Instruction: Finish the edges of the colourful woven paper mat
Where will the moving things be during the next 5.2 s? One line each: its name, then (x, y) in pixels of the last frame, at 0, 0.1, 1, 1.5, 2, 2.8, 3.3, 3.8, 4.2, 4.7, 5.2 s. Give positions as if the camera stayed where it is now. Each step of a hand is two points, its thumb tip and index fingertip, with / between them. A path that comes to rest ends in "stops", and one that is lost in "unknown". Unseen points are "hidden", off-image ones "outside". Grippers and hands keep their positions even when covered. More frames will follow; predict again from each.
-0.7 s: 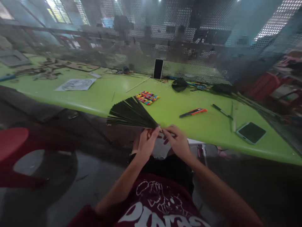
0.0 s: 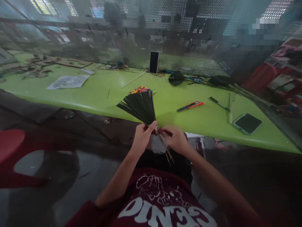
dark green palm leaf fan: (143, 109) (146, 110) (157, 108) (141, 108) (134, 105) (141, 104) (147, 102) (153, 104) (162, 111) (152, 102) (156, 104)
left hand: (157, 122)/(156, 128) (158, 124)/(158, 132) (165, 126)/(161, 136) (155, 125)/(153, 132) (153, 114)/(153, 120) (158, 120)/(158, 121) (161, 122)/(161, 120) (164, 126)/(164, 124) (166, 122)/(169, 118) (164, 114)/(165, 121) (171, 120)/(166, 126)
right hand: (162, 130)/(157, 132) (163, 131)/(160, 134) (168, 136)/(172, 142) (185, 120)/(185, 126) (217, 158)/(216, 159) (172, 136)/(174, 140) (168, 139)/(179, 146) (171, 137)/(183, 145) (180, 133)/(190, 142) (173, 141)/(188, 148) (172, 137)/(168, 139)

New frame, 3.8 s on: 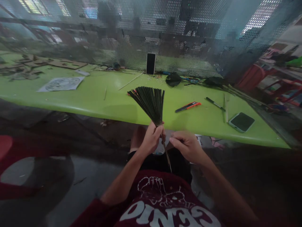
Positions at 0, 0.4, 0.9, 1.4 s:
dark green palm leaf fan: (152, 106) (161, 112) (152, 104) (155, 105)
left hand: (164, 127)/(164, 125) (165, 123)/(168, 120) (163, 115)/(164, 122) (170, 121)/(165, 128)
right hand: (171, 138)/(183, 145) (180, 133)/(190, 142) (173, 142)/(188, 148) (172, 138)/(168, 140)

